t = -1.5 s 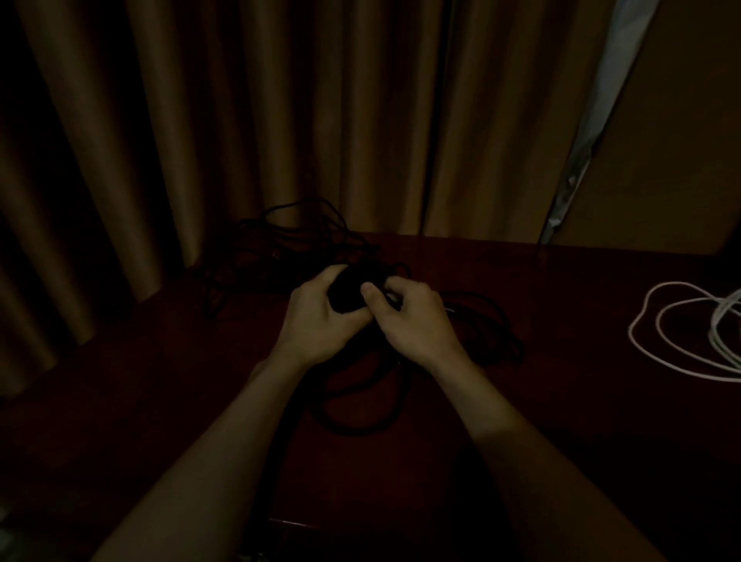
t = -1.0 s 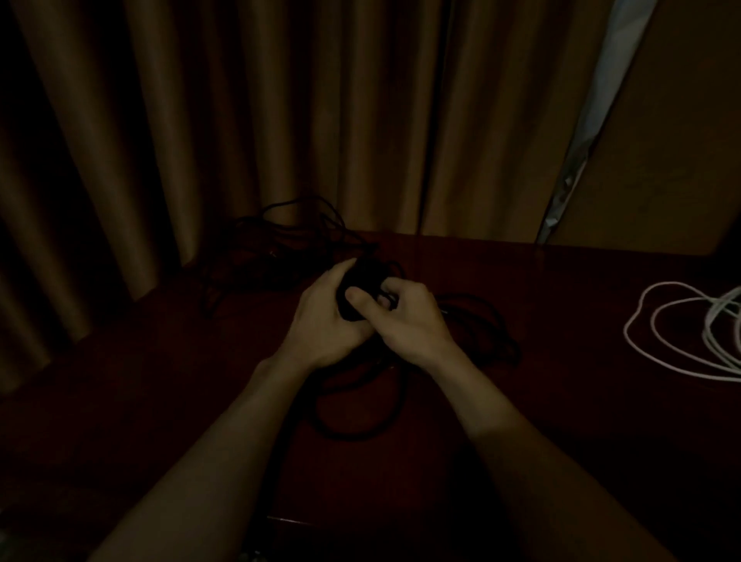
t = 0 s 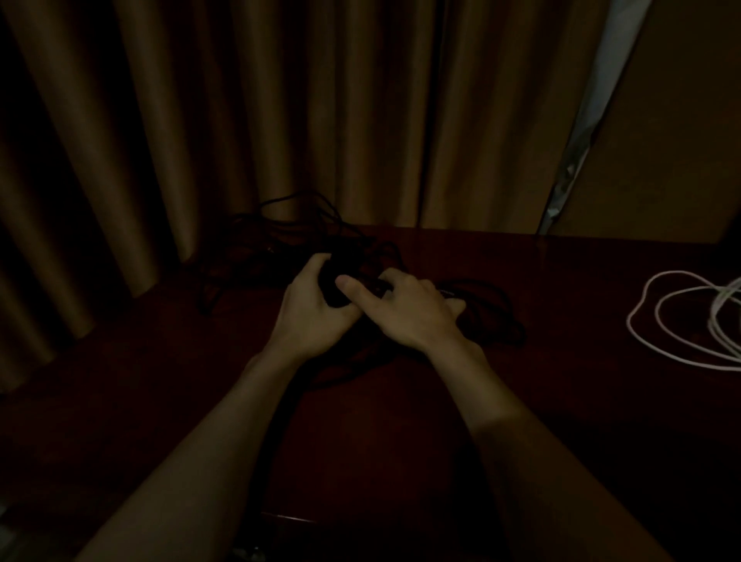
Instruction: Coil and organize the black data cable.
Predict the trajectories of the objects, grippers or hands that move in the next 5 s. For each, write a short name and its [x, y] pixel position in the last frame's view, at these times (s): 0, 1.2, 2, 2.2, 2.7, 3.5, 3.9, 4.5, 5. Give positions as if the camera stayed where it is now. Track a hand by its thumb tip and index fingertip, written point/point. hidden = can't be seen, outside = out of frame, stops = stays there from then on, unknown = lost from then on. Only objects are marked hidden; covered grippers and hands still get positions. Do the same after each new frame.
left hand: [367, 291]/[352, 258] [362, 292]/[349, 262] [364, 297]/[349, 284] [350, 287]/[339, 276] [372, 297]/[373, 269] [366, 297]/[355, 272] [353, 280]/[335, 249] [369, 309]/[338, 275] [374, 303]/[359, 276]
right hand: [343, 272]/[368, 289] [347, 294]/[351, 291] [350, 291]/[368, 307] [342, 284]/[354, 304] [368, 277]/[366, 293] [359, 283]/[383, 312] [347, 275]/[368, 301] [363, 284]/[373, 304] [348, 287]/[357, 297]

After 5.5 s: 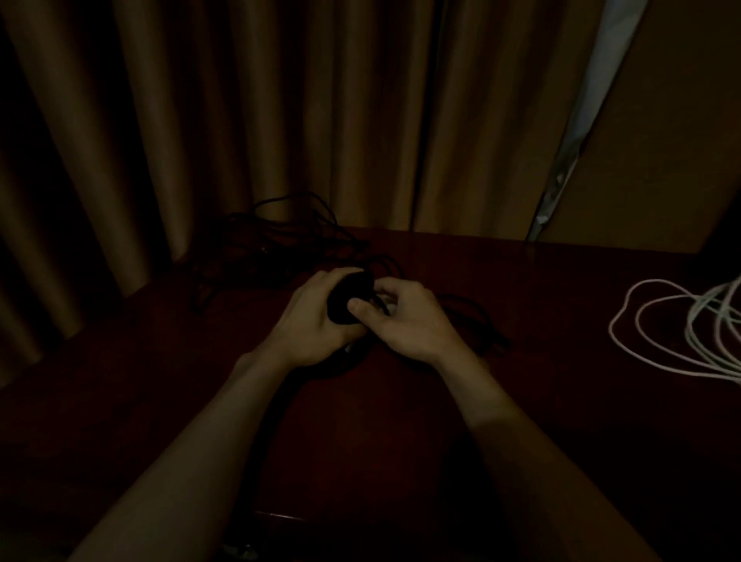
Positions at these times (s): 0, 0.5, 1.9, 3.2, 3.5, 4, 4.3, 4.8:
black data cable: [350, 295] [364, 229] [385, 189] [378, 280] [373, 283] [362, 283] [373, 281] [363, 285]
left hand: [371, 324]/[363, 276] [384, 255]/[373, 222] [393, 213]/[377, 206] [375, 296]/[367, 270] [383, 306]/[370, 275] [377, 293]/[361, 266] [383, 303]/[367, 254] [377, 300]/[363, 274]
right hand: [350, 299]/[354, 291] [367, 260]/[377, 263] [371, 197]/[405, 236] [361, 281]/[370, 293] [375, 282]/[372, 279] [367, 286]/[380, 285] [364, 284]/[369, 285] [364, 295]/[370, 307]

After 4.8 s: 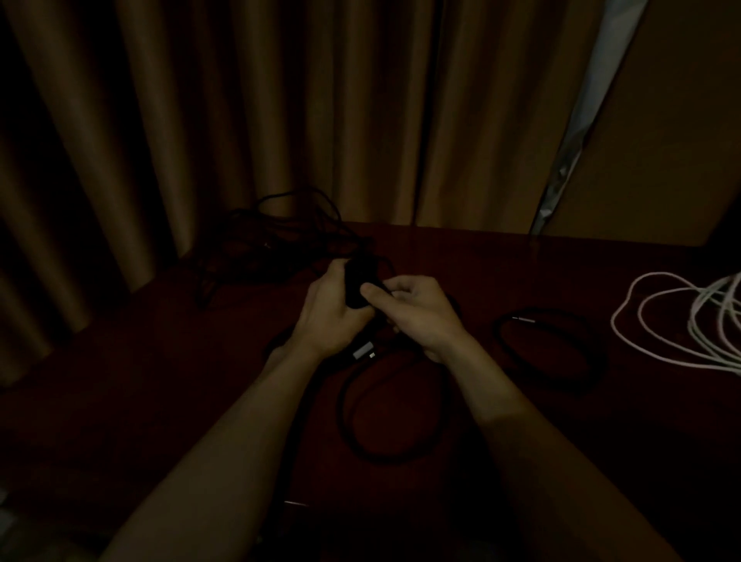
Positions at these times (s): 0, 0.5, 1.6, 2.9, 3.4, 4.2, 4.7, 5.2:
left hand: [378, 294]/[363, 269] [383, 312]/[371, 280] [388, 304]/[377, 276] [382, 295]/[377, 257] [372, 292]/[361, 272] [386, 299]/[373, 277] [383, 299]/[371, 272] [375, 291]/[357, 249]
right hand: [365, 289]/[371, 300] [374, 288]/[366, 294] [375, 282]/[369, 268] [361, 277]/[364, 284] [365, 275]/[359, 294] [370, 276]/[371, 279] [364, 279]/[371, 301] [369, 276]/[368, 286]

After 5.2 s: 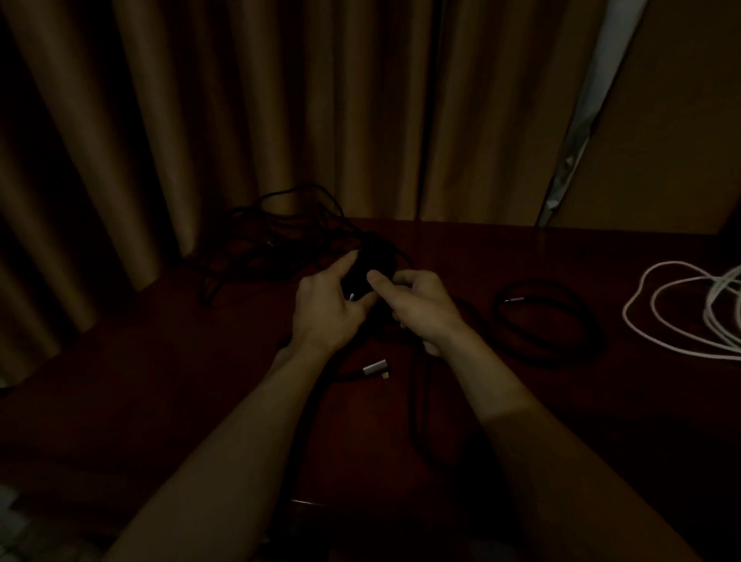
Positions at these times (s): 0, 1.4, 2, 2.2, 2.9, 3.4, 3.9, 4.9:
black data cable: [370, 267] [364, 273] [372, 273] [370, 270] [354, 268] [359, 270] [363, 272] [369, 268]
left hand: [379, 286]/[360, 244] [382, 305]/[372, 273] [369, 304]/[364, 256] [380, 297]/[369, 256] [387, 291]/[361, 263] [381, 303]/[356, 267] [386, 299]/[362, 246] [374, 293]/[353, 265]

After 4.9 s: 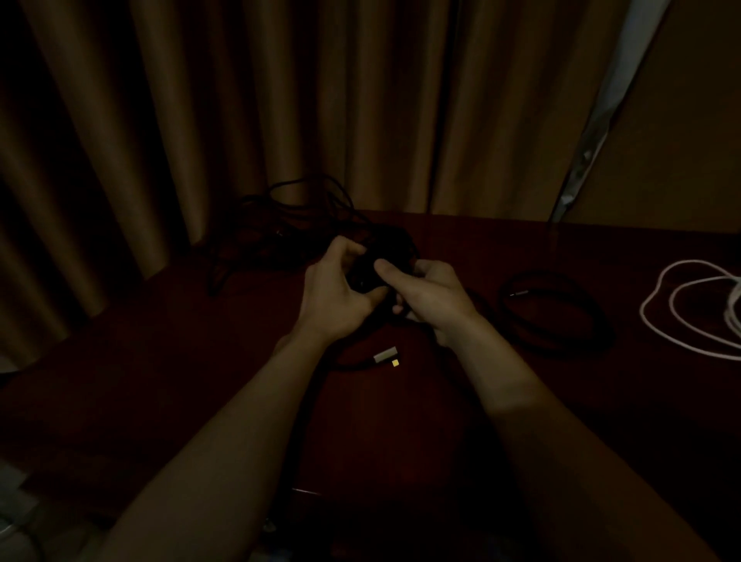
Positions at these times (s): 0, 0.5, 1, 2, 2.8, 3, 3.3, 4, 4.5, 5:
left hand: [385, 285]/[364, 255] [384, 291]/[371, 260] [382, 291]/[375, 249] [383, 288]/[375, 255] [392, 288]/[373, 236] [397, 294]/[378, 248] [387, 286]/[382, 257] [390, 280]/[388, 266] [378, 278]/[374, 250] [392, 287]/[372, 242]
right hand: [377, 259]/[387, 273] [373, 270]/[375, 278] [373, 289]/[375, 288] [355, 282]/[369, 270] [367, 263]/[371, 264] [373, 268]/[372, 273] [376, 267]/[384, 268] [375, 257]/[365, 269] [384, 253]/[379, 275] [378, 255]/[368, 271]

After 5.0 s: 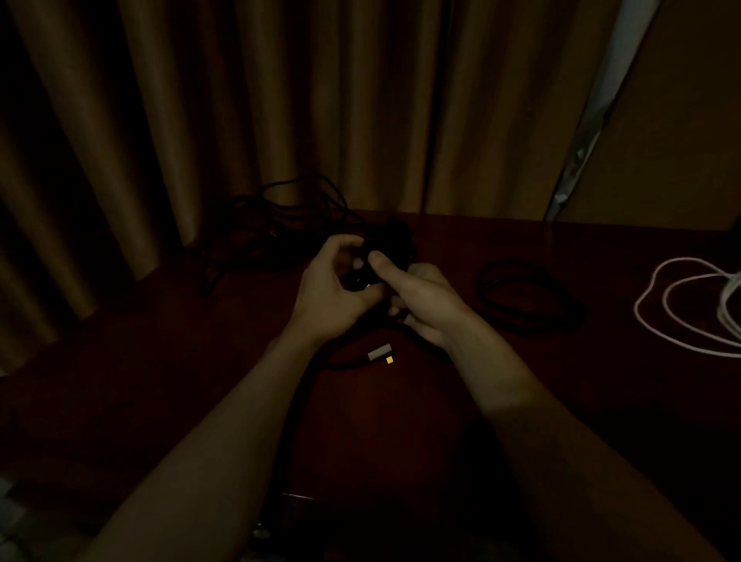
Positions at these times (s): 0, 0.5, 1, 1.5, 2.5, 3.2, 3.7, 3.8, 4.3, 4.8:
black data cable: [381, 250] [375, 252] [373, 253] [382, 264] [376, 283] [363, 260] [372, 263] [369, 261] [368, 249] [372, 262]
left hand: [387, 287]/[366, 241] [380, 283]/[370, 257] [374, 280]/[362, 250] [392, 307]/[385, 264] [374, 262]/[374, 255] [348, 246]/[369, 243] [389, 287]/[368, 262] [386, 279]/[367, 249] [371, 257]/[372, 250] [360, 244]/[388, 259]
right hand: [372, 255]/[362, 271] [367, 265]/[379, 277] [355, 261]/[360, 269] [374, 296]/[377, 287] [391, 295]/[384, 254] [388, 256]/[391, 264] [394, 265]/[395, 274] [398, 264]/[393, 271] [389, 260]/[388, 268] [390, 258]/[378, 260]

